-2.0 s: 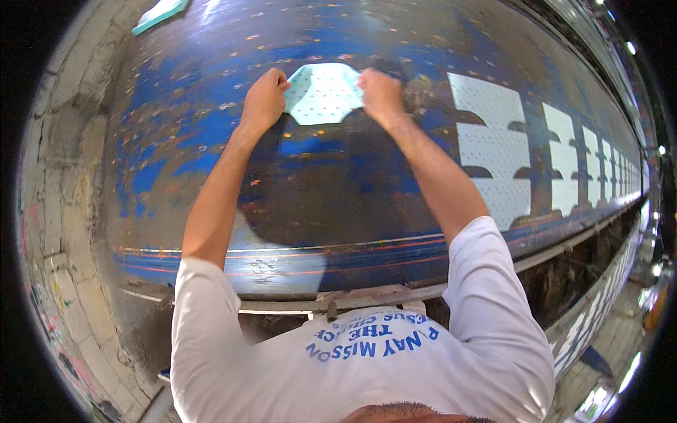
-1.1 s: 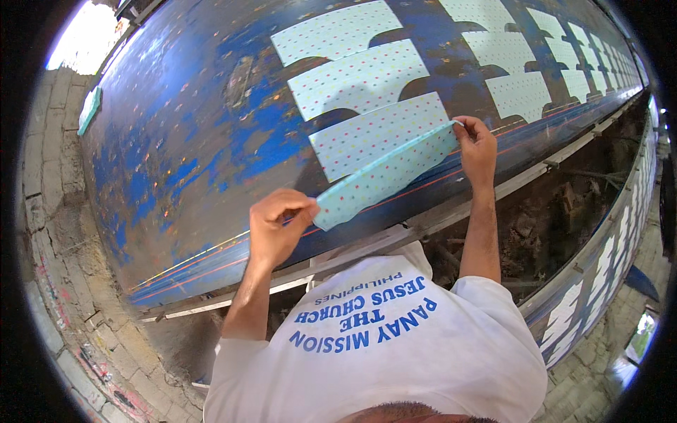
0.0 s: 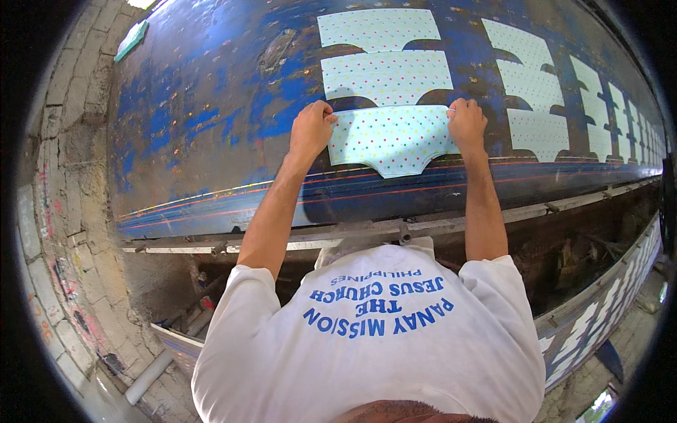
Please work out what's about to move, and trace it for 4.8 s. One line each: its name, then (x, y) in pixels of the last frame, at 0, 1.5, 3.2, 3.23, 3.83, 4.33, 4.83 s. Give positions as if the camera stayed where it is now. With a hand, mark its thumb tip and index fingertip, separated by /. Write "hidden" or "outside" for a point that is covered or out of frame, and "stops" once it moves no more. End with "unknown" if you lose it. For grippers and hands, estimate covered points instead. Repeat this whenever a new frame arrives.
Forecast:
stack of mint polka-dot fabric pieces: (391, 137) (387, 138) (385, 87) (385, 87) (388, 65) (374, 38) (384, 33)
left hand: (333, 116)/(329, 110) (323, 119)/(316, 114) (327, 68)/(320, 68) (327, 68)/(320, 68) (322, 38)/(323, 43) (319, 26)/(312, 25) (353, 21)/(350, 19)
right hand: (451, 111)/(455, 106) (440, 111)/(442, 110) (438, 64)/(441, 58) (438, 65)/(441, 58) (451, 47)/(453, 43) (425, 21)/(426, 16) (421, 27)/(420, 24)

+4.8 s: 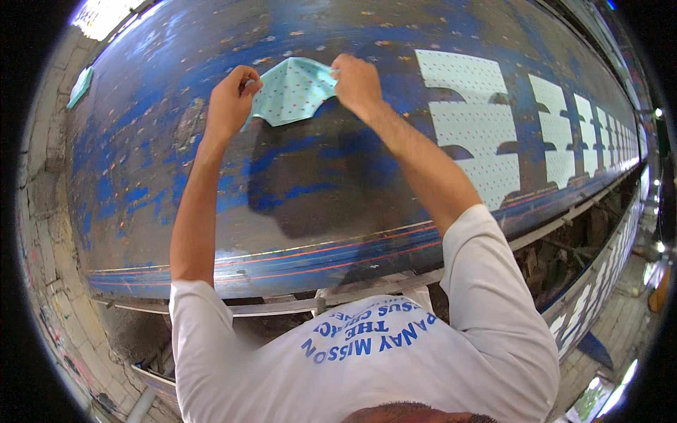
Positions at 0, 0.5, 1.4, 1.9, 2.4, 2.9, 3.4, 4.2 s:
stack of mint polka-dot fabric pieces: (293, 91) (438, 192) (468, 180) (469, 181) (467, 181) (473, 184) (488, 151) (455, 128)
left hand: (255, 85)/(253, 81) (389, 208)/(390, 201) (419, 168)/(412, 163) (427, 166)/(421, 162) (424, 166)/(417, 164) (432, 170)/(429, 169) (445, 129)/(438, 125) (411, 107)/(403, 102)
right hand: (339, 74)/(339, 68) (488, 168)/(491, 163) (501, 157)/(502, 153) (504, 156)/(505, 149) (501, 154)/(503, 152) (500, 162)/(500, 157) (517, 133)/(517, 126) (492, 109)/(493, 102)

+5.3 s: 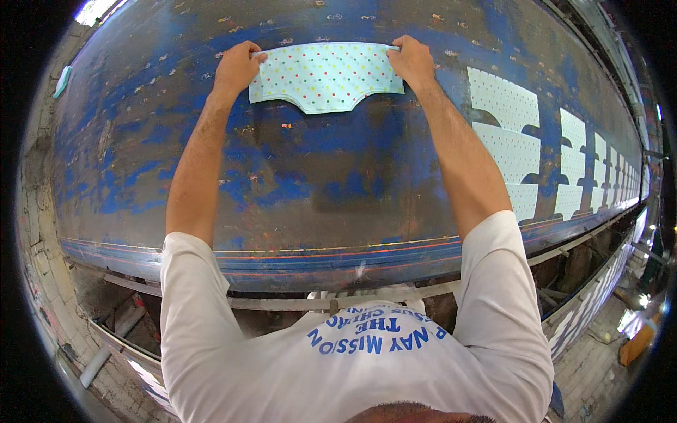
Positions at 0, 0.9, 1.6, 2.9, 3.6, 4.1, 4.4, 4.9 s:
stack of mint polka-dot fabric pieces: (327, 75) (302, 80) (505, 229) (510, 217) (485, 144) (480, 147) (484, 147) (506, 157)
left hand: (263, 55)/(256, 52) (264, 53)/(260, 44) (470, 212)/(470, 206) (497, 216)/(493, 212) (448, 116)/(439, 110) (441, 119)/(435, 110) (446, 119)/(438, 111) (485, 134)/(478, 127)
right hand: (391, 53)/(395, 46) (358, 89)/(361, 79) (537, 205)/(537, 199) (537, 197)/(539, 193) (521, 133)/(523, 128) (519, 138)/(518, 126) (520, 137)/(520, 127) (534, 144)/(534, 140)

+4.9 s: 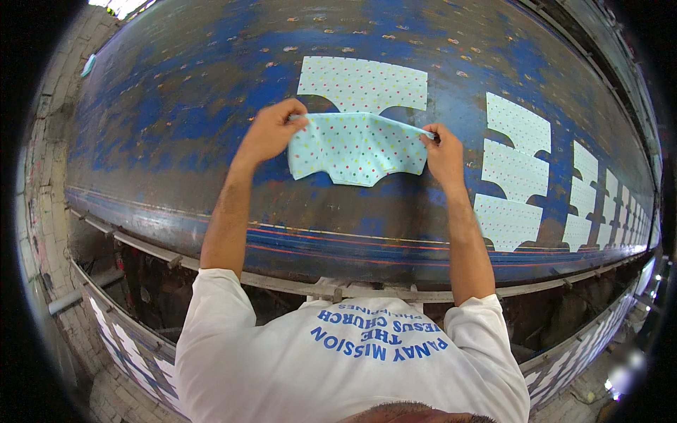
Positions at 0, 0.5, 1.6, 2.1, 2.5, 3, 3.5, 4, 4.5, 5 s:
stack of mint polka-dot fabric pieces: (358, 147) (362, 89) (442, 177) (503, 224) (494, 220) (498, 222) (518, 227) (496, 166) (492, 165) (516, 168)
left hand: (304, 118)/(302, 113) (311, 61)/(305, 58) (410, 190)/(421, 182) (471, 202)/(470, 194) (459, 195)/(456, 187) (467, 199)/(468, 191) (491, 201)/(494, 196) (463, 134)/(457, 128) (455, 134)/(451, 127) (496, 129)/(491, 128)
right hand: (424, 135)/(427, 130) (421, 78)/(425, 74) (477, 183)/(480, 179) (537, 216)/(538, 212) (526, 207)/(530, 203) (532, 216)/(536, 210) (552, 221)/(553, 216) (531, 161)/(532, 155) (529, 162)/(530, 154) (545, 162)/(546, 157)

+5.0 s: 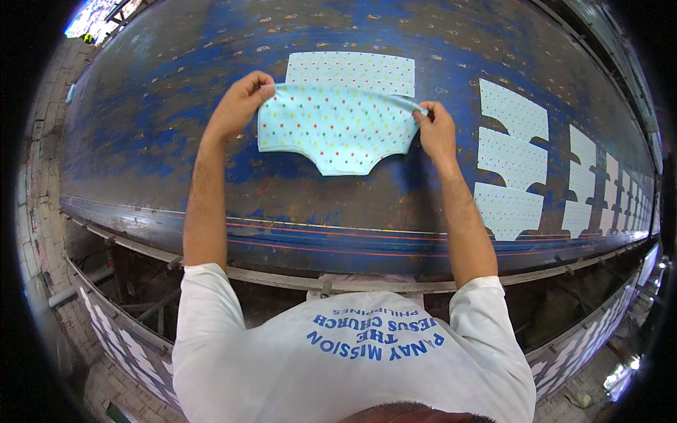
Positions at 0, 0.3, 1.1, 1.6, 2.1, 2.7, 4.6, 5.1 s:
stack of mint polka-dot fabric pieces: (341, 127) (350, 81) (345, 78) (462, 205) (499, 212) (494, 209) (508, 166) (502, 113)
left hand: (275, 89)/(275, 90) (294, 55)/(288, 52) (303, 61)/(301, 57) (433, 219)/(432, 210) (468, 190)/(467, 183) (459, 183)/(458, 177) (477, 138)/(473, 133) (470, 79)/(463, 72)
right hand: (415, 112)/(419, 107) (413, 65)/(417, 60) (402, 78)/(401, 69) (495, 194)/(497, 188) (534, 200)/(535, 195) (527, 196)/(531, 189) (538, 162)/(537, 157) (537, 111)/(537, 106)

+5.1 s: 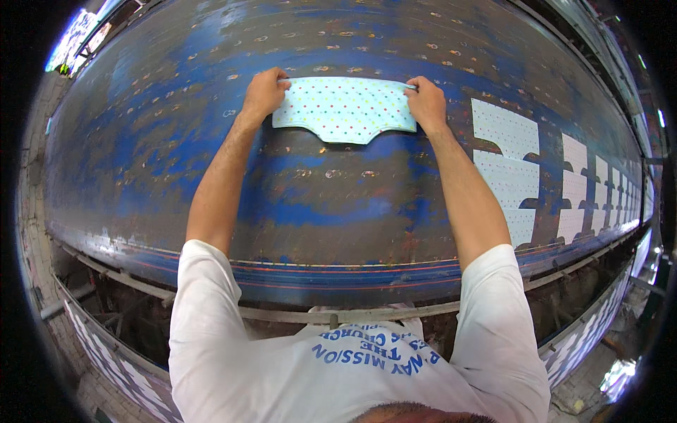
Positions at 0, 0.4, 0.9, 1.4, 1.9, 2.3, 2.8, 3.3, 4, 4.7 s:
stack of mint polka-dot fabric pieces: (345, 108) (342, 106) (355, 129) (502, 264) (484, 225) (490, 227) (512, 221) (486, 173) (486, 173) (496, 129)
left hand: (287, 82)/(283, 76) (283, 81)/(277, 77) (328, 125)/(328, 113) (464, 260)/(466, 254) (446, 205)/(441, 198) (459, 211)/(458, 206) (487, 207)/(485, 200) (449, 146)/(442, 140) (448, 146)/(443, 140) (464, 95)/(457, 88)
right hand: (408, 91)/(411, 85) (402, 93)/(402, 82) (398, 149)/(396, 138) (530, 235)/(533, 227) (517, 210)/(519, 202) (520, 211)/(522, 204) (544, 205)/(545, 199) (520, 164)/(521, 157) (520, 168)/(523, 157) (530, 125)/(530, 120)

